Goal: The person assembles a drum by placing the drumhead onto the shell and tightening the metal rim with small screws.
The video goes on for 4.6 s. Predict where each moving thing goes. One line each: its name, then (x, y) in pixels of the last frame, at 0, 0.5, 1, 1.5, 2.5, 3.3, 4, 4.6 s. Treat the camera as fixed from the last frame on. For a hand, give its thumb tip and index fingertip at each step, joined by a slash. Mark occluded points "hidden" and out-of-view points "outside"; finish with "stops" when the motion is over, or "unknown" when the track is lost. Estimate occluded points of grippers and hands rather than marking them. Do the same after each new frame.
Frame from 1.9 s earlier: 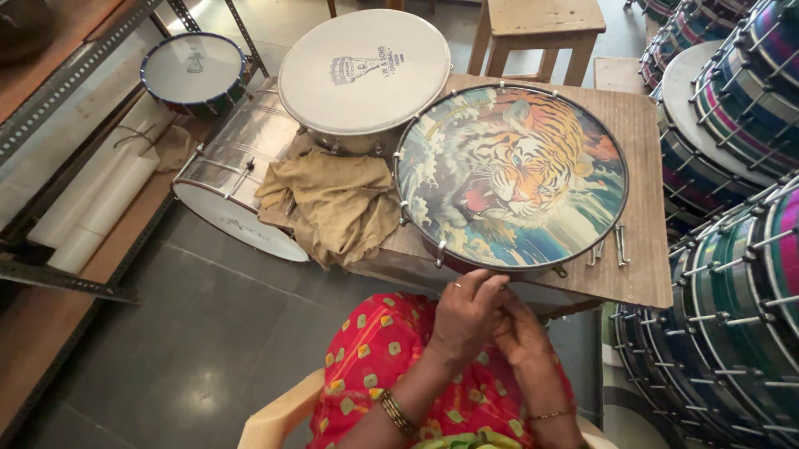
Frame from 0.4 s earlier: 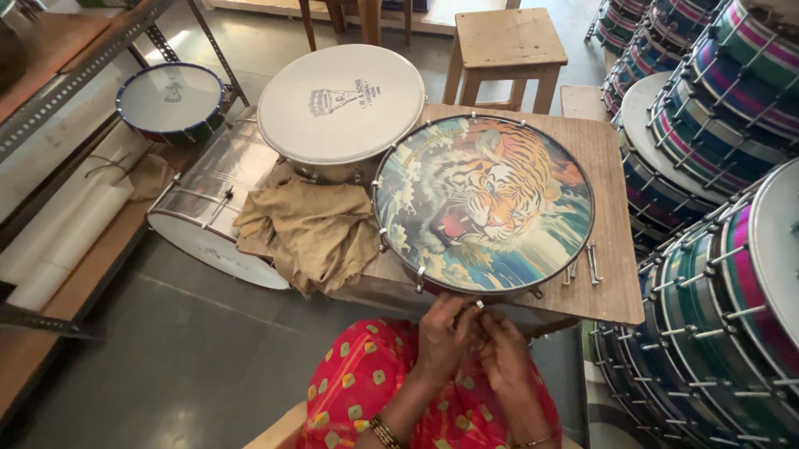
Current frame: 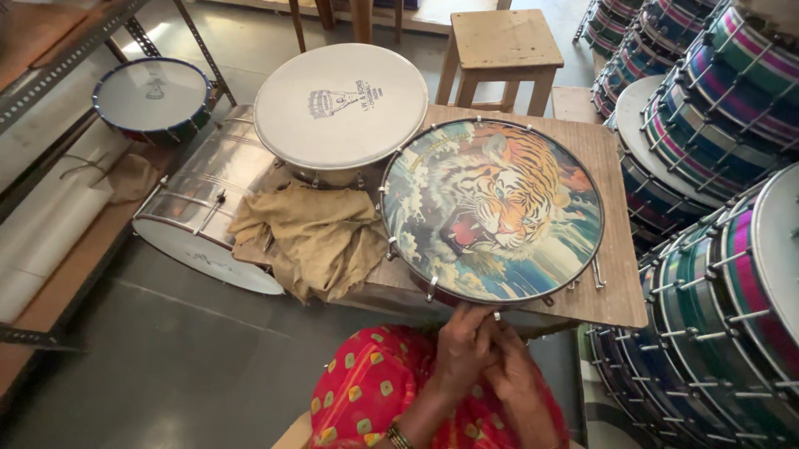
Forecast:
left hand: (488, 320)/(494, 304) (488, 320)/(492, 310) (489, 322)/(492, 313) (492, 322)/(492, 313) (510, 320)/(516, 303) (522, 321)/(530, 307) (521, 315)/(531, 304) (513, 320)/(520, 307)
right hand: (495, 327)/(489, 321) (504, 331)/(501, 329) (498, 328)/(503, 320) (499, 323)/(503, 319) (507, 325)/(506, 317) (492, 336)/(493, 322) (470, 356)/(500, 325) (508, 326)/(498, 320)

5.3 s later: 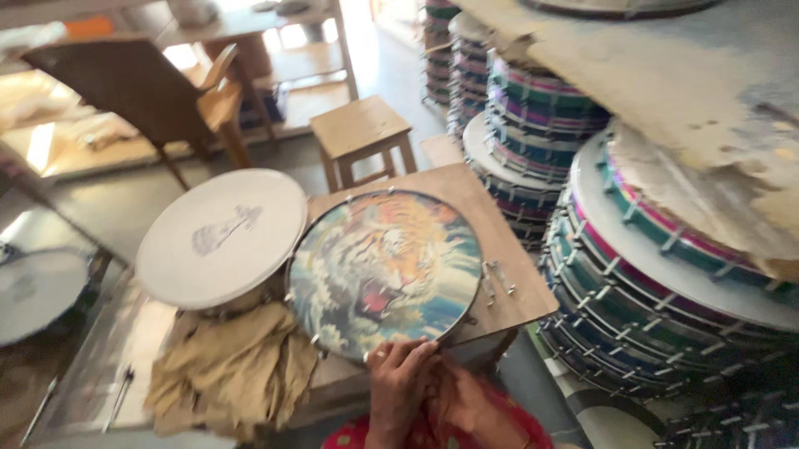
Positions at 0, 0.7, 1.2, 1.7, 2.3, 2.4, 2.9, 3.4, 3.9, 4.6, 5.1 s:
left hand: (433, 360)/(432, 344) (432, 348)/(428, 334) (431, 346)/(428, 330) (428, 346)/(415, 327) (428, 335)/(418, 328) stops
right hand: (446, 359)/(430, 365) (442, 351)/(429, 355) (443, 351)/(432, 360) (437, 354)/(431, 360) (438, 353)/(424, 357) (440, 360)/(424, 359) (440, 355)/(425, 357) (445, 358)/(431, 353) (442, 349)/(440, 365) (440, 350)/(442, 367) (444, 351)/(450, 376)

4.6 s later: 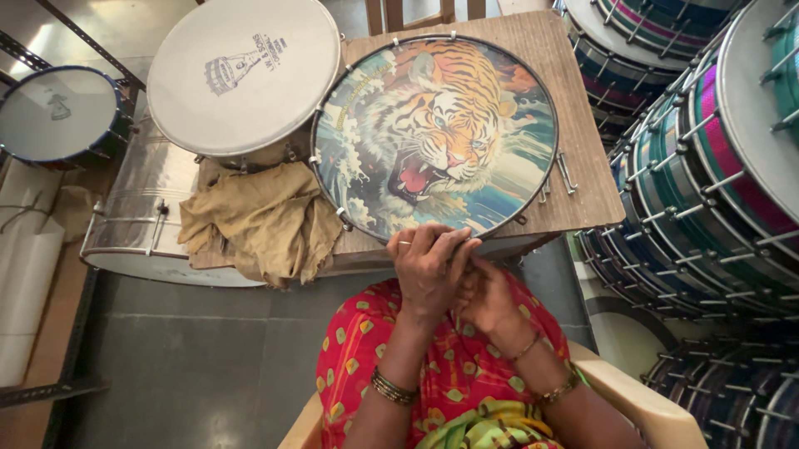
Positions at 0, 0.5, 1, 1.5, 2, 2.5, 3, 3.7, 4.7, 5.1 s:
metal tension bolt with hook: hidden hidden hidden hidden hidden (467, 238) (435, 239) (383, 243) (384, 251) (384, 251)
metal tension bolt with hook: (544, 191) (544, 191) (544, 191) (544, 191) (544, 191) (544, 191) (544, 191) (562, 177) (452, 180) (453, 185)
left hand: (474, 240)/(464, 231) (475, 243)/(464, 233) (475, 242)/(466, 233) (475, 241)/(466, 232) (474, 242)/(465, 233) (473, 244)/(465, 233) (412, 249)/(407, 238) (477, 249)/(487, 229) (468, 195)/(466, 194) (458, 189)/(457, 177)
right hand: (476, 251)/(474, 268) (479, 252)/(480, 278) (477, 252)/(480, 271) (477, 254)/(481, 274) (476, 251)/(476, 271) (472, 252)/(476, 272) (529, 240)/(527, 240) (545, 205)/(546, 200) (487, 183)/(477, 171) (472, 198)/(467, 182)

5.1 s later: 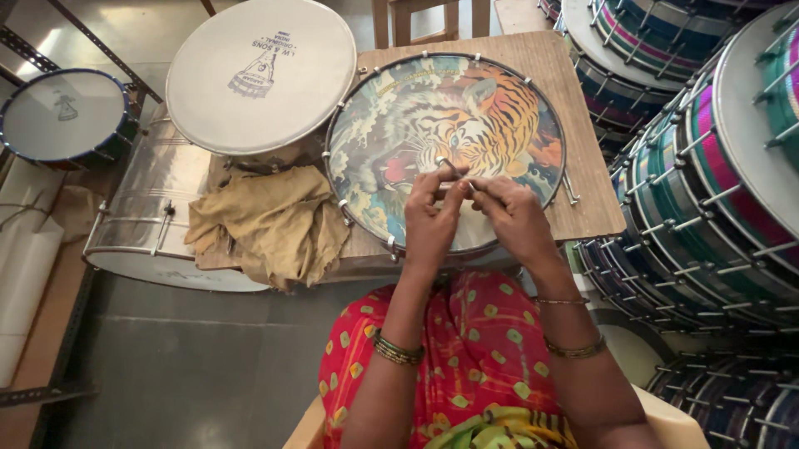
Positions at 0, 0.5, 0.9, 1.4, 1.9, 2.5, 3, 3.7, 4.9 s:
metal tension bolt with hook: (459, 177) (450, 189) (450, 185) (444, 178) (443, 180) (440, 179) (429, 173) (467, 199) (481, 265)
left hand: (462, 185)/(461, 174) (465, 185)/(463, 175) (461, 183)/(455, 179) (458, 186)/(448, 164) (454, 178)/(449, 176) (449, 181)/(447, 178) (446, 176)/(447, 178) (487, 196)/(481, 194) (426, 239)/(435, 225)
right hand: (475, 195)/(470, 180) (463, 206)/(469, 194) (466, 201)/(470, 193) (470, 194)/(473, 188) (465, 198)/(473, 190) (468, 195)/(466, 192) (489, 177)/(477, 182) (493, 178)/(495, 170) (501, 264)/(497, 253)

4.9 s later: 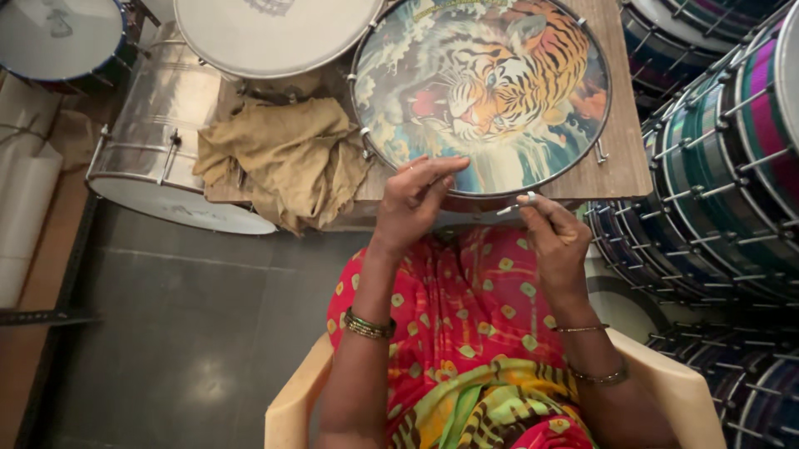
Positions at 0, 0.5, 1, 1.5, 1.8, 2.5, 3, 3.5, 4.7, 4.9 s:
metal tension bolt with hook: (516, 205) (493, 211) (488, 209) hidden hidden hidden hidden hidden hidden hidden
left hand: (451, 179)/(463, 164) (445, 174)/(461, 159) (417, 165)/(436, 142) (497, 213)/(494, 190) (495, 203)/(492, 194) (492, 201)/(487, 188) (499, 201)/(494, 189) stops
right hand: (525, 212)/(522, 200) (502, 214)/(502, 204) (493, 214)/(492, 207) (498, 211)/(493, 208) (494, 228)/(490, 219) (476, 238)/(475, 226) (484, 231)/(480, 220) (485, 227)/(477, 222) (487, 224)/(478, 220) (485, 222)/(470, 218)

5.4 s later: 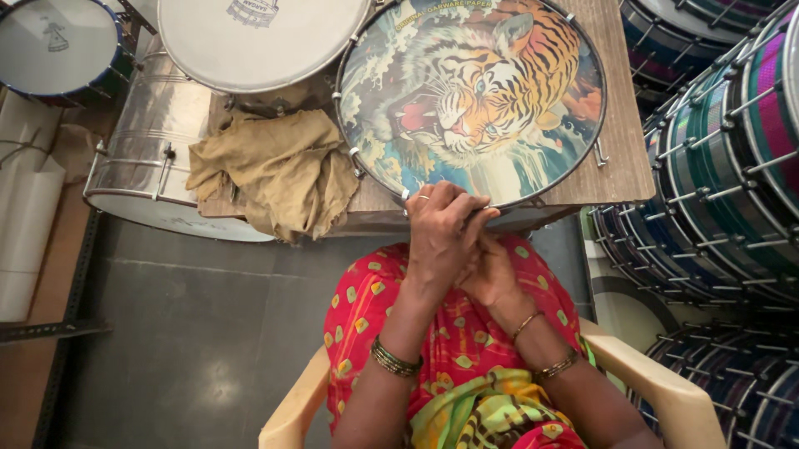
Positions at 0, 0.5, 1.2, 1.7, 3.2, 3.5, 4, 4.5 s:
right hand: (484, 228)/(462, 222) (486, 226)/(468, 217) (490, 230)/(469, 220) (483, 225)/(470, 222) (485, 229)/(476, 233) (488, 232)/(476, 232) (482, 229)/(480, 247) (491, 230)/(481, 240)

